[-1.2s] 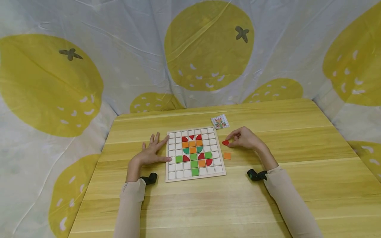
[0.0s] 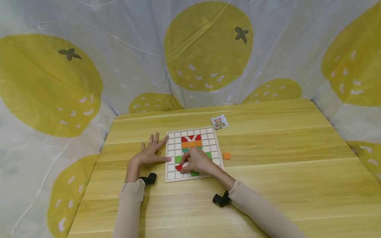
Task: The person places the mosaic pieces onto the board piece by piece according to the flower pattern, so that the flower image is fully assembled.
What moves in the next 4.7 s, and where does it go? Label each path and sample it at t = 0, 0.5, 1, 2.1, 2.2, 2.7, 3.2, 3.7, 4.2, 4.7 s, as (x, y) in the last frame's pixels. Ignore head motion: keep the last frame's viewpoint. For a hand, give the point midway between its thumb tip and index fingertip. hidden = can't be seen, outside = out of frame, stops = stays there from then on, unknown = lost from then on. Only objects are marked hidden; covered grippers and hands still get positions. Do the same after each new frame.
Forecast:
orange square mosaic piece: (226, 156) (226, 156) (226, 156) (226, 156) (226, 156) (226, 156) (227, 153) (211, 152) (187, 165) (186, 166)
right hand: (176, 170) (177, 168) (175, 168) (211, 144) (219, 144) (225, 157) (226, 154) (209, 154) (186, 167) (183, 167)

